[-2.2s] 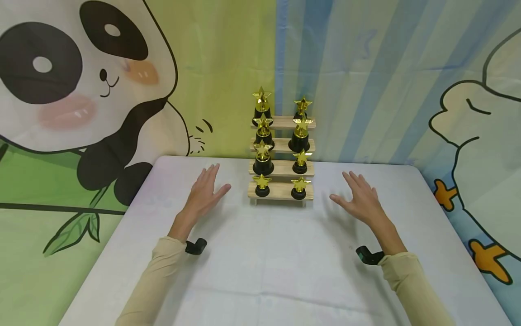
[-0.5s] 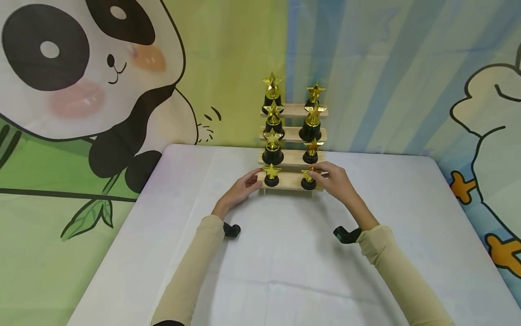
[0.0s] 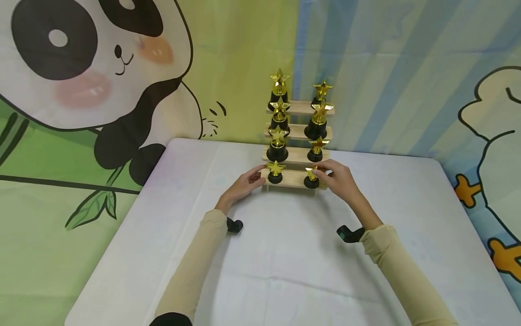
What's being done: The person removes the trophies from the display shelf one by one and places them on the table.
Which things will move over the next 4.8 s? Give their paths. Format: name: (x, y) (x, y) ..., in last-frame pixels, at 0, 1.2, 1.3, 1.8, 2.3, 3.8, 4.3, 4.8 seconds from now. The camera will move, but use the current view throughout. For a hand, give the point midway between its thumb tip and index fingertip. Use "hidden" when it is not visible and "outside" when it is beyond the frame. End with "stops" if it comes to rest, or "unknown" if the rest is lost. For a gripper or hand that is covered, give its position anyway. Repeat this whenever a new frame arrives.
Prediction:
small gold star trophy: (312, 178) (270, 192) (267, 193) (259, 201) stops
right hand: (311, 169) (265, 183) (261, 185) (251, 193) (252, 198) (269, 196) (279, 165) (270, 164)

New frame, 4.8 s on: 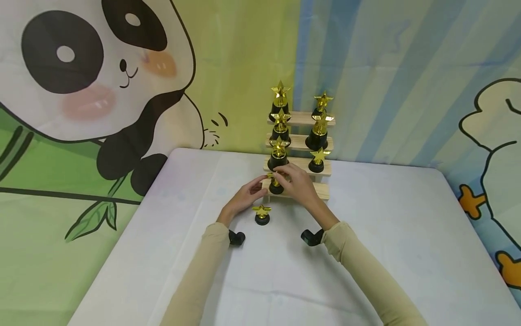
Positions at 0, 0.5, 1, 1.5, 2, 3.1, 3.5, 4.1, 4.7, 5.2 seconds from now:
small gold star trophy: (276, 184) (276, 184) (277, 184) (281, 189) (285, 201) (288, 214) (289, 214) (290, 217) stops
right hand: (271, 173) (272, 174) (274, 175) (278, 179) (282, 193) (287, 204) (287, 207) (288, 210) stops

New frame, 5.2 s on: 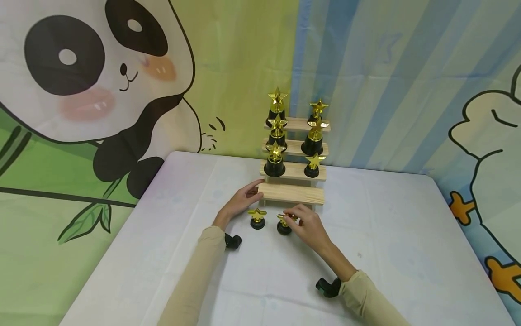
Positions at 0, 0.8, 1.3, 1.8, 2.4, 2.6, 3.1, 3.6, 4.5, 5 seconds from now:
right hand: (281, 217) (280, 220) (284, 220) (304, 196) (327, 165) (325, 160) (319, 155) (315, 154) stops

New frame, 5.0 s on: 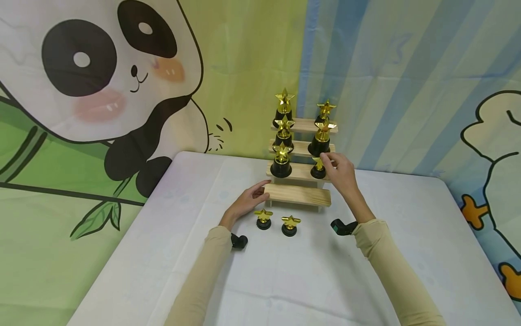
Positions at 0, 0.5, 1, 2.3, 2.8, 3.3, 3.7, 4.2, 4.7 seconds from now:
small gold star trophy: (319, 168) (319, 170) (317, 171) (322, 193) (321, 209) (321, 218) (321, 225) (320, 229) (321, 232)
right hand: (320, 156) (320, 157) (319, 160) (325, 180) (323, 197) (322, 208) (323, 217) (322, 221) (322, 224)

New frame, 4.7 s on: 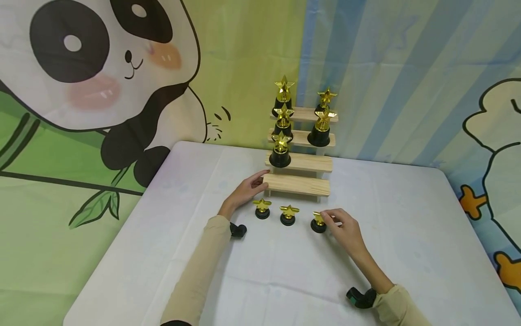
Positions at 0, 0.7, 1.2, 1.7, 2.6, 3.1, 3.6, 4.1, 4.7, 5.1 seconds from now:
right hand: (320, 215) (321, 217) (335, 203) (331, 177) (304, 141) (288, 132) (281, 130) (278, 132) stops

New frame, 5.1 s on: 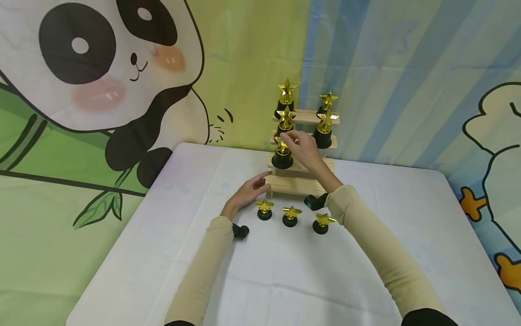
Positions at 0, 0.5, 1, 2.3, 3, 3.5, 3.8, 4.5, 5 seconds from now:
large gold star trophy: (282, 153) (282, 153) (284, 156) (291, 161) (307, 176) (321, 186) (329, 194) (351, 215) (362, 221)
right hand: (280, 135) (280, 135) (282, 137) (289, 139) (308, 153) (324, 165) (334, 173) (356, 195) (368, 204)

